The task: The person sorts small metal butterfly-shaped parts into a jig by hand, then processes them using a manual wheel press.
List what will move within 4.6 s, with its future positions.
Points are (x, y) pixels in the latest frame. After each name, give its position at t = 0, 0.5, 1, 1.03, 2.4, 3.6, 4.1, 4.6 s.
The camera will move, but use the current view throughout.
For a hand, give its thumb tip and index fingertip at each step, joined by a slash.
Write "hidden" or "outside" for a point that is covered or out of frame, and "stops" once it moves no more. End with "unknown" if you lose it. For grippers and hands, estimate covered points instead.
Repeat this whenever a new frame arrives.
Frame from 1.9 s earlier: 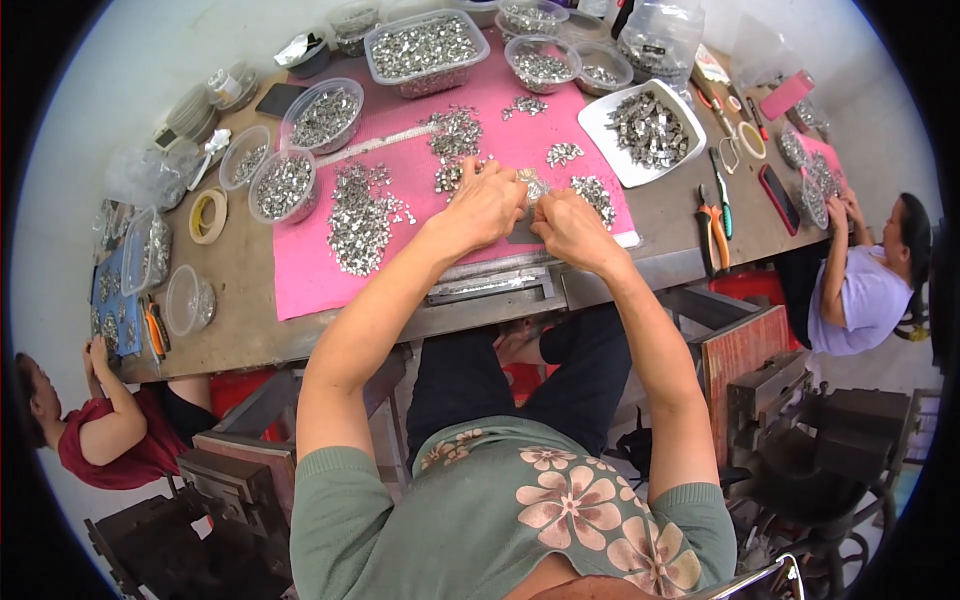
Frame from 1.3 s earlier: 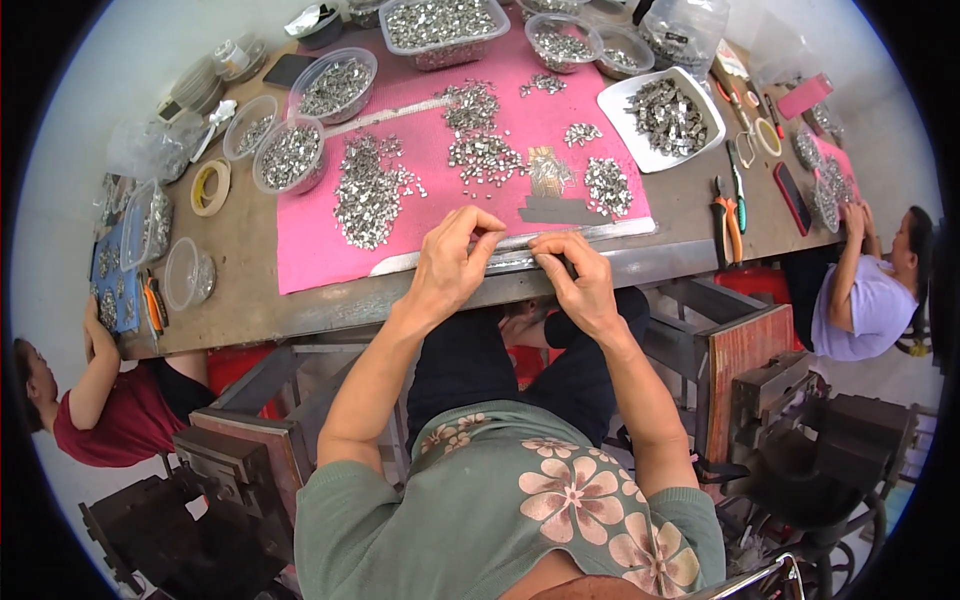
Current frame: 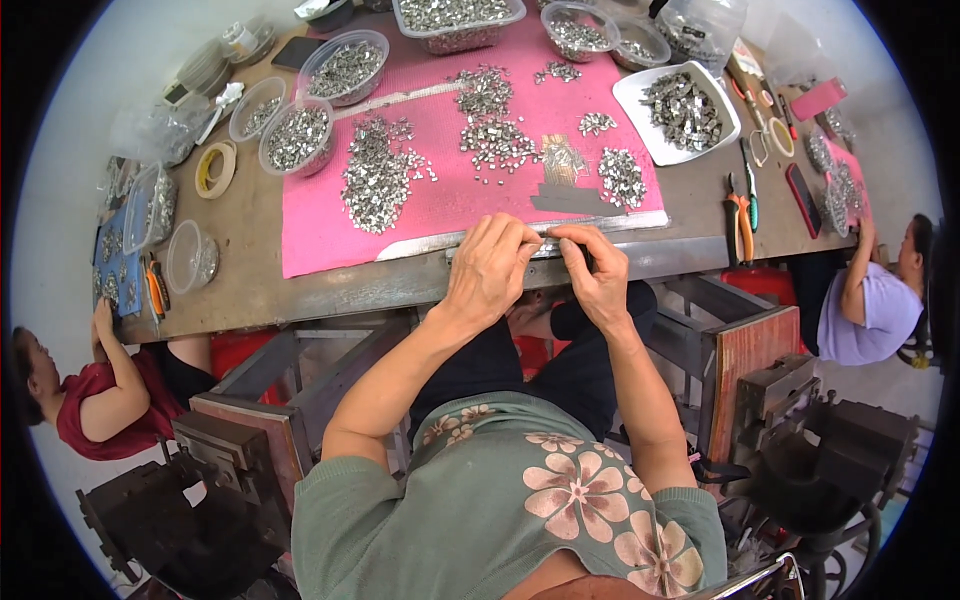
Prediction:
left hand: (531, 247)/(529, 239) (536, 252)/(534, 245) (389, 141)/(401, 117) (383, 142)/(396, 119) (445, 207)/(443, 199) (474, 252)/(471, 244) (475, 256)/(472, 246) (464, 248)/(463, 238)
right hand: (563, 241)/(557, 230) (565, 240)/(558, 231) (572, 228)/(566, 221) (571, 228)/(566, 221) (503, 205)/(507, 196) (499, 248)/(500, 241) stops

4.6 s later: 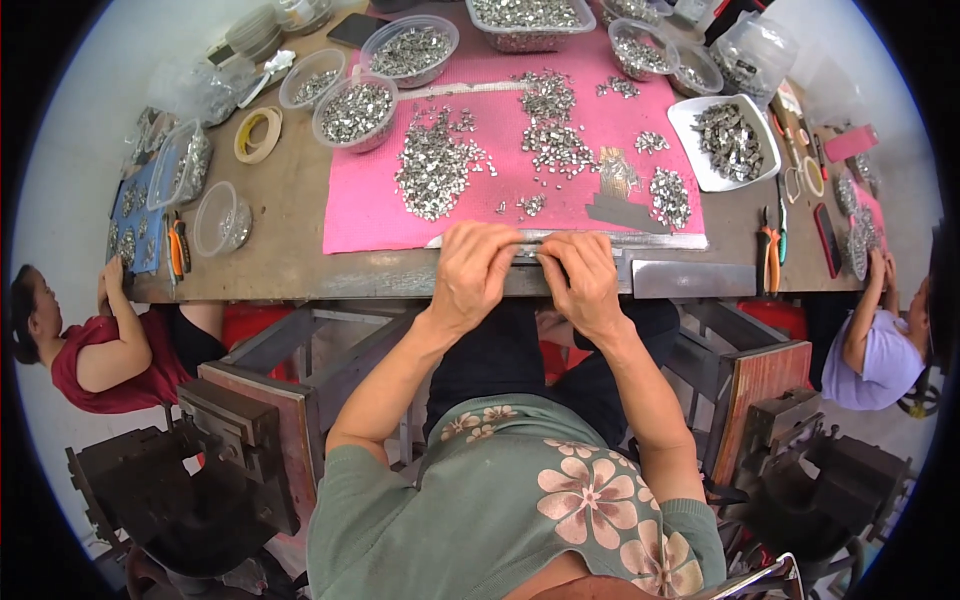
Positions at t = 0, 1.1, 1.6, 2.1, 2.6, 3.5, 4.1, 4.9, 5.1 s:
left hand: (514, 247)/(515, 237) (523, 232)/(523, 226) (532, 255)/(532, 247) (533, 261)/(537, 250) (491, 209)/(484, 204) (507, 220)/(506, 215) (546, 253)/(545, 245) stops
right hand: (544, 258)/(546, 249) (577, 205)/(579, 201) (565, 241)/(569, 237) (557, 256)/(559, 247) (554, 259)/(555, 251) (573, 256)/(576, 250) (572, 263)/(573, 254) (571, 211)/(576, 207) (567, 218)/(571, 212)

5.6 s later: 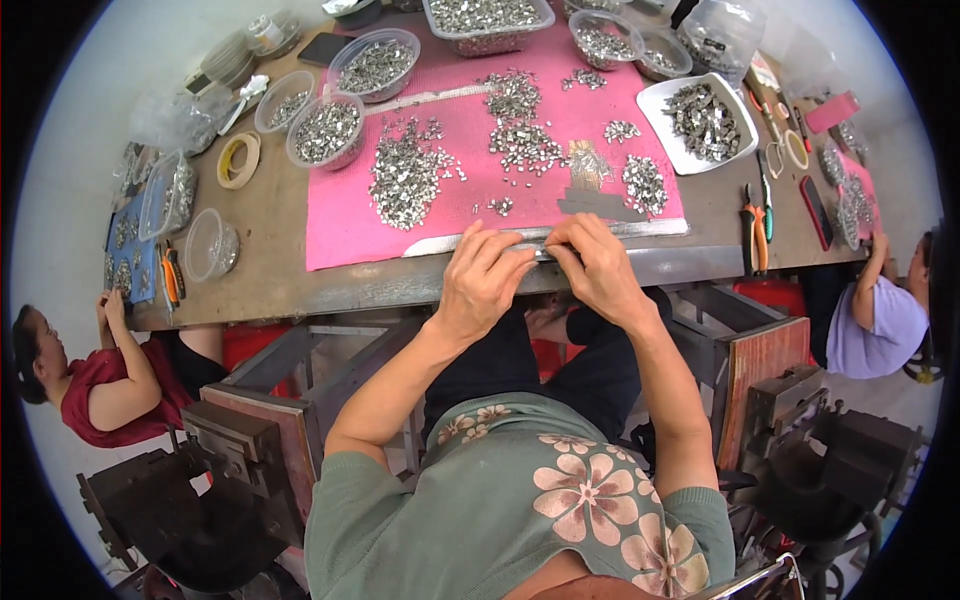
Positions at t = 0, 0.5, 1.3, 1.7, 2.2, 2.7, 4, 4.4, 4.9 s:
left hand: (524, 262)/(526, 249) (472, 206)/(468, 197) (484, 218)/(481, 212) (495, 219)/(494, 215) (540, 251)/(541, 244) (541, 262)/(546, 246) (539, 262)/(536, 237) (541, 261)/(538, 238) (496, 264)/(481, 231)
right hand: (555, 247)/(558, 242) (551, 257)/(552, 250) (521, 199)/(526, 191) (521, 192)/(523, 186) (559, 210)/(562, 204) (559, 209)/(556, 202) (567, 253)/(569, 246) (566, 255)/(564, 244) (593, 266)/(596, 225)

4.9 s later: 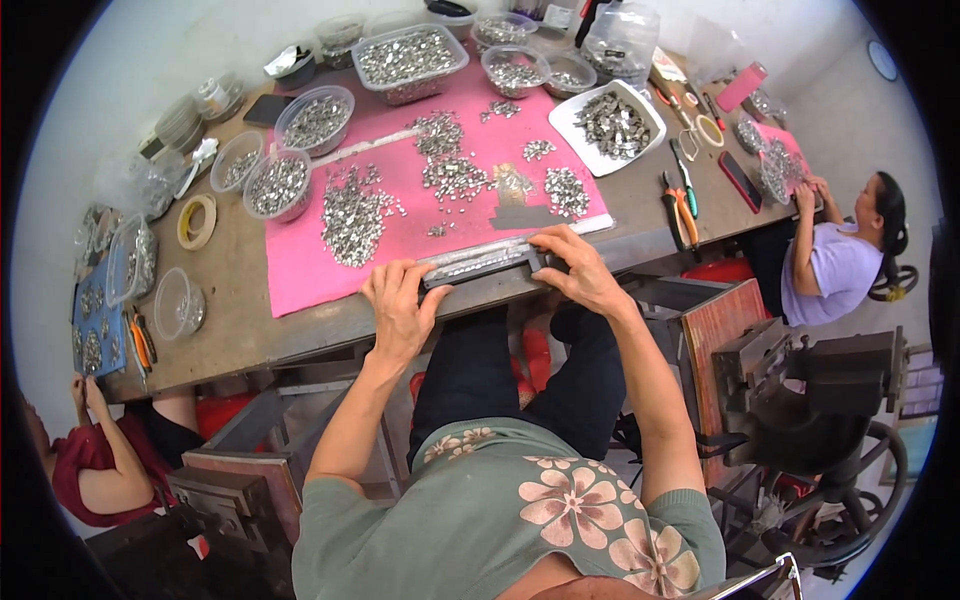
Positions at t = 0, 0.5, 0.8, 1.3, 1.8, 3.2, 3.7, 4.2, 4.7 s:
long hinged metal jig: (480, 267) (746, 322) (781, 369) (775, 364) (788, 373) (788, 373) (789, 380) (750, 341) (535, 270)
left hand: (449, 292)/(431, 264) (659, 289)/(669, 266) (744, 328)/(757, 318) (759, 349)/(766, 338) (732, 403)/(759, 355) (755, 362)/(771, 336) (750, 379)/(768, 364) (694, 343)/(702, 324) (505, 293)/(495, 272)
right hand: (538, 278)/(534, 240) (704, 361)/(728, 342) (733, 395)/(753, 403) (772, 472)/(795, 473) (809, 547)/(805, 558) unknown

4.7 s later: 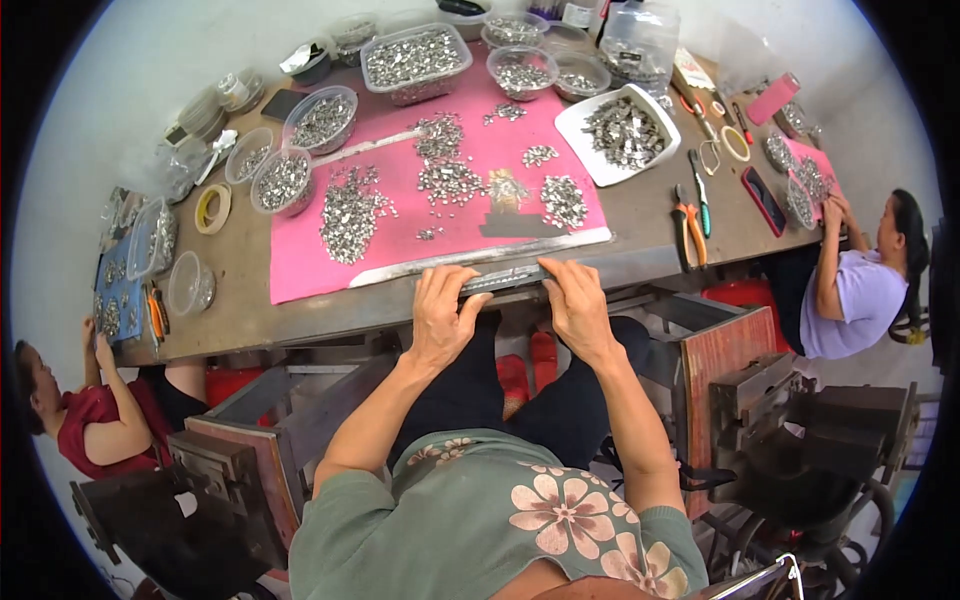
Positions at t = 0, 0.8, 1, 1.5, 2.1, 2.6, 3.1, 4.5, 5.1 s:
long hinged metal jig: (502, 279) (472, 264) (469, 267) (465, 269) (499, 265) (463, 271) (463, 272) (481, 273) (481, 273)
left hand: (489, 297)/(478, 275) (462, 270)/(454, 239) (440, 290)/(427, 238) (404, 279)/(419, 245) (486, 283)/(485, 252) (359, 318)/(355, 296) (449, 293)/(434, 255) (475, 278)/(465, 251) (547, 226)/(542, 219)
right hand: (548, 285)/(546, 259) (512, 278)/(525, 240) (513, 276)/(527, 241) (516, 276)/(530, 242) (512, 278)/(527, 243) (508, 279)/(524, 245) (516, 270)/(522, 245) (564, 160)/(566, 159) (567, 242)/(569, 239)

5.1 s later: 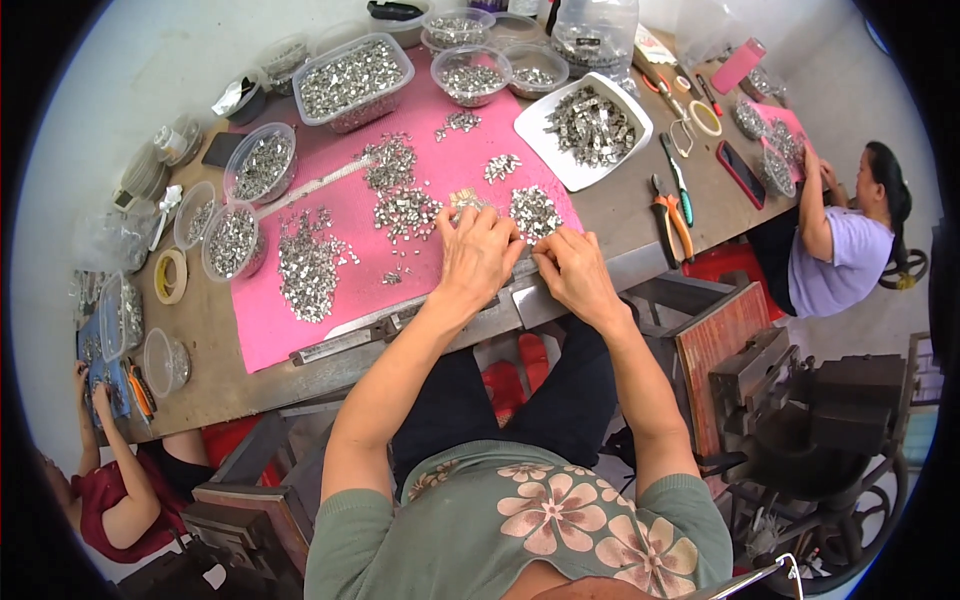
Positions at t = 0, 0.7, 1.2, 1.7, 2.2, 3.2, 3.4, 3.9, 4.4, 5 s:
left hand: (518, 243)/(511, 236) (475, 258)/(472, 257) (462, 298)/(459, 290) (510, 245)/(510, 236) (482, 241)/(482, 238) (465, 291)/(444, 260) (391, 276)/(355, 244) (389, 307)/(376, 271) (360, 267)/(357, 259) (405, 315)/(399, 312)
right hand: (541, 256)/(543, 253) (532, 254)/(533, 251) (482, 294)/(482, 287) (549, 251)/(556, 248) (543, 256)/(547, 252) (504, 277)/(499, 270) (506, 276)/(501, 269) (501, 269)/(496, 264) (389, 251)/(388, 243) (425, 301)/(422, 294)

